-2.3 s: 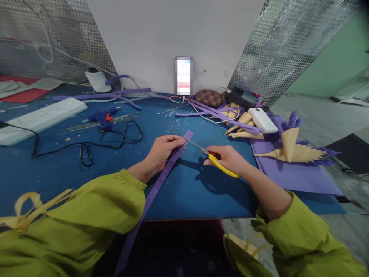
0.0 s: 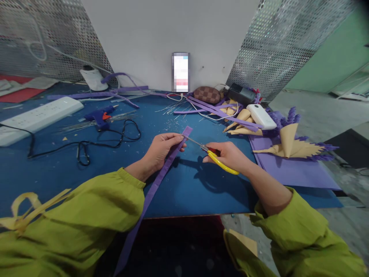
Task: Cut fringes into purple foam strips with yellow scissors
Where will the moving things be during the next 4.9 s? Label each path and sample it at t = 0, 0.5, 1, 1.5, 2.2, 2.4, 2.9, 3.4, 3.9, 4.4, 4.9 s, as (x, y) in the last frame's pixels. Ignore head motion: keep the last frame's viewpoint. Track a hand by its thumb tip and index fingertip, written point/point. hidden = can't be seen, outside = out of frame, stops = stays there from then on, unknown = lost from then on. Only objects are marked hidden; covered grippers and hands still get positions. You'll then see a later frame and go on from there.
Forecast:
purple foam strip: (155, 186) (156, 185) (158, 184) (160, 169) (156, 161) (154, 161) (155, 159) stops
yellow-handled scissors: (212, 154) (212, 154) (211, 154) (210, 149) (200, 139) (202, 141) (205, 143) (202, 144) stops
left hand: (186, 137)/(185, 140) (186, 138)/(184, 141) (187, 138)/(185, 141) (190, 131)/(187, 136) (178, 125)/(177, 128) (180, 127)/(178, 130) stops
right hand: (202, 160)/(212, 159) (202, 161)/(212, 159) (202, 160)/(210, 159) (201, 153)/(212, 154) (191, 143)/(199, 143) (194, 145)/(200, 144) (196, 148)/(199, 144) (193, 148)/(197, 144) stops

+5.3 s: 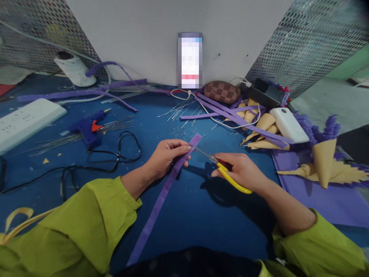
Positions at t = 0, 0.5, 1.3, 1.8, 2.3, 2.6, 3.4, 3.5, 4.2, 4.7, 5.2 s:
right hand: (210, 173)/(217, 170) (209, 176)/(211, 161) (210, 175)/(214, 167) (210, 175)/(216, 168) (210, 175)/(218, 171) (210, 173)/(215, 168) (210, 176)/(212, 162) (210, 176)/(213, 164) (209, 175)/(216, 169) (210, 176)/(217, 169) (210, 177)/(212, 162)

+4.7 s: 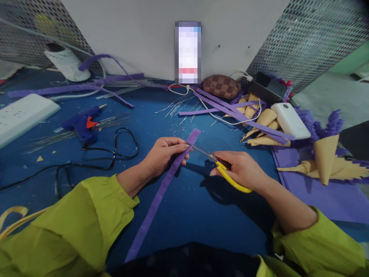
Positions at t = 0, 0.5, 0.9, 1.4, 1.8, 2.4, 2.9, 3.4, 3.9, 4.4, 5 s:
right hand: (209, 173)/(215, 166) (208, 174)/(211, 160) (209, 172)/(211, 161) (208, 172)/(214, 165) (209, 173)/(215, 166) (210, 173)/(221, 172) (208, 174)/(212, 162) (209, 175)/(211, 160) (209, 171)/(218, 168) (209, 173)/(219, 168) (208, 175)/(213, 162)

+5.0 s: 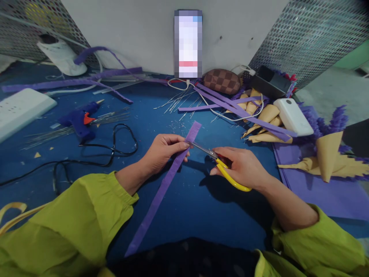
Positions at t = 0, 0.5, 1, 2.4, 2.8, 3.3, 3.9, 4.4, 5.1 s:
purple foam strip: (164, 185) (164, 184) (165, 184) (155, 198) (151, 199) (151, 205) (150, 212) stops
yellow-handled scissors: (219, 162) (219, 162) (220, 162) (220, 153) (215, 157) (216, 161) (218, 165) (214, 163) (213, 164)
left hand: (191, 145)/(190, 148) (192, 145)/(189, 148) (192, 145)/(190, 149) (196, 143)/(190, 143) (188, 143)/(185, 145) stops
right hand: (208, 171)/(213, 159) (209, 172)/(212, 158) (210, 169)/(214, 161) (210, 159)/(220, 156) (205, 166)/(218, 162) (205, 168)/(217, 165) (205, 174)/(206, 168) (202, 173)/(211, 166) (200, 173)/(212, 169)

